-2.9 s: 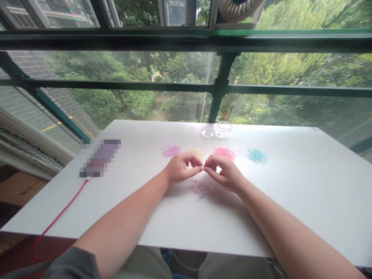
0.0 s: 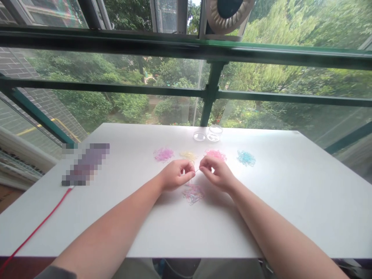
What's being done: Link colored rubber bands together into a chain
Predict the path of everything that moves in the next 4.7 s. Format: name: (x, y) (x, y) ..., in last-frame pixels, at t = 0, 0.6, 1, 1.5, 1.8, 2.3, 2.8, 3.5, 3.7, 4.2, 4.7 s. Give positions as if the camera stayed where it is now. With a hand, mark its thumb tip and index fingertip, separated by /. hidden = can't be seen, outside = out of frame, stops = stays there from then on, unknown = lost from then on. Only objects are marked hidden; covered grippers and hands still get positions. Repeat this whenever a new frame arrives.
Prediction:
blue rubber band: (198, 170) (207, 163) (246, 153) (247, 153) hidden hidden hidden hidden hidden hidden hidden
left hand: (194, 175)/(192, 177) (193, 174)/(193, 175) (192, 174)/(192, 175) (192, 176)/(192, 176) (192, 175)/(193, 175) (189, 178)/(196, 177) (189, 183)/(192, 184) (192, 178)/(194, 178) (192, 179)/(194, 177) (193, 176)/(194, 175) (192, 172)/(194, 172)
right hand: (204, 169)/(203, 170) (212, 164)/(211, 166) (249, 153)/(246, 153) (252, 155)/(247, 152) (259, 149)/(254, 145) (209, 183)/(206, 182) (206, 184)/(202, 185) (198, 181)/(199, 182) (199, 178)/(200, 181) stops

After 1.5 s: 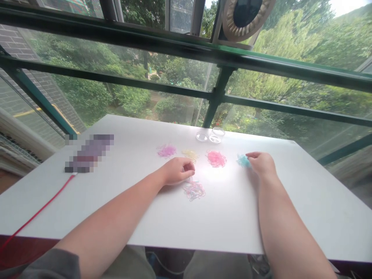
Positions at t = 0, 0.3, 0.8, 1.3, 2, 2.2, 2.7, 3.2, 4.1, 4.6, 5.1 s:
left hand: (193, 174)/(193, 174) (193, 173)/(193, 174) (189, 176)/(196, 176) (189, 180)/(191, 182) (192, 176)/(193, 176) (193, 176)/(194, 175) (194, 174)/(194, 173) (193, 170)/(195, 171) (190, 172)/(188, 173) (191, 177)/(190, 177) (190, 177)/(190, 177)
right hand: (250, 160)/(245, 157) (257, 155)/(252, 150) (208, 182)/(205, 181) (205, 182)/(201, 184) (198, 179)/(199, 180) (199, 177)/(200, 179) (200, 177)/(201, 179) (201, 175)/(202, 178) (208, 176)/(210, 176) (204, 177)/(206, 179) (203, 176)/(206, 179)

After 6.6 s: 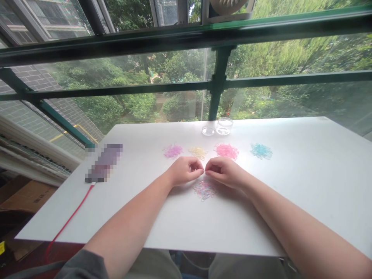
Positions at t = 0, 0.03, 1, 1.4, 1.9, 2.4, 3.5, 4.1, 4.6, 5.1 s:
pink rubber band: (205, 172) (205, 172) (204, 170) (206, 167) (213, 159) (229, 150) hidden hidden hidden hidden
left hand: (202, 172)/(202, 174) (202, 173)/(202, 174) (201, 172)/(200, 173) (200, 170)/(199, 172) (201, 169)/(200, 171) (201, 170)/(200, 172) (196, 181)/(204, 178) (200, 178)/(204, 179) (199, 179)/(200, 180) (202, 174)/(204, 173)
right hand: (209, 174)/(209, 175) (209, 173)/(209, 175) (208, 173)/(208, 175) (214, 166)/(211, 166) (218, 162)/(215, 163) (234, 150)/(229, 148) (212, 178)/(207, 180) (212, 176)/(208, 179) (213, 176)/(211, 179) (211, 171)/(211, 174)

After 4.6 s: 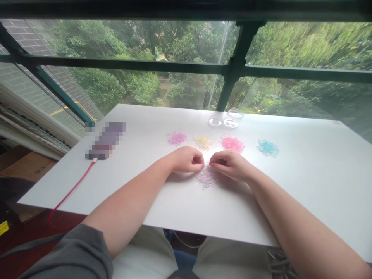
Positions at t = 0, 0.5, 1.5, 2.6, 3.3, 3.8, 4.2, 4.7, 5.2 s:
pink rubber band: (208, 166) (208, 161) (208, 161) (207, 159) (209, 161) (207, 160) (207, 157) (208, 156) (209, 159)
left hand: (200, 168)/(201, 170) (205, 163)/(206, 163) (206, 162)/(203, 163) (204, 160)/(204, 162) (203, 164)/(202, 165) (203, 160)/(201, 162) (205, 156)/(200, 158) (205, 157)/(201, 159) (203, 161)/(201, 163)
right hand: (215, 167)/(212, 169) (213, 161)/(213, 165) (210, 161)/(211, 162) (212, 160)/(212, 163) (215, 162)/(213, 164) (213, 162)/(213, 165) (212, 162)/(212, 161) (214, 158)/(214, 159) (217, 161)/(218, 161)

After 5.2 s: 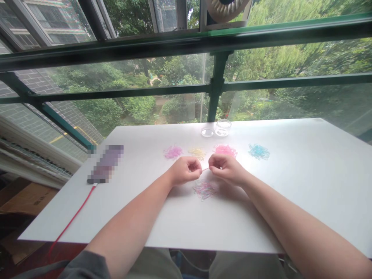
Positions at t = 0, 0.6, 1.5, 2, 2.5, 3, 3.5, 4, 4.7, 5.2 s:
pink rubber band: (205, 170) (208, 170) (208, 168) (207, 171) (208, 172) (211, 170) (208, 169) (207, 169) (205, 163) (206, 161)
left hand: (200, 173)/(199, 174) (202, 177)/(203, 178) (203, 171)/(202, 173) (204, 174)/(201, 175) (204, 173)/(203, 175) (206, 180)/(205, 180) (203, 172)/(201, 173) (200, 172)/(198, 173) (201, 164)/(198, 165) (198, 163)/(201, 160)

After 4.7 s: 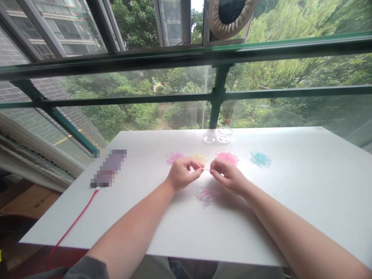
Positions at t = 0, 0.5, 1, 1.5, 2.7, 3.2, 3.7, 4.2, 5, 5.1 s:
pink rubber band: (207, 170) (208, 168) (231, 158) hidden hidden hidden hidden hidden hidden hidden
pale pink rubber band: hidden hidden hidden hidden hidden hidden (217, 191) (215, 187) (215, 181) (213, 181)
left hand: (203, 170)/(200, 171) (200, 170)/(203, 166) (200, 172)/(202, 173) (201, 172)/(202, 173) (203, 178)/(204, 179) (204, 188)/(206, 183) (206, 191)/(209, 188) (207, 190)/(208, 189) (207, 185)/(209, 179) (208, 186)/(210, 180)
right hand: (212, 173)/(214, 175) (214, 170)/(215, 171) (235, 158)/(231, 160) (238, 158)/(232, 155) (240, 151)/(237, 153) (222, 190)/(218, 192) (223, 194)/(220, 194) (224, 185)/(221, 189) (223, 187)/(223, 187) (218, 187)/(220, 185)

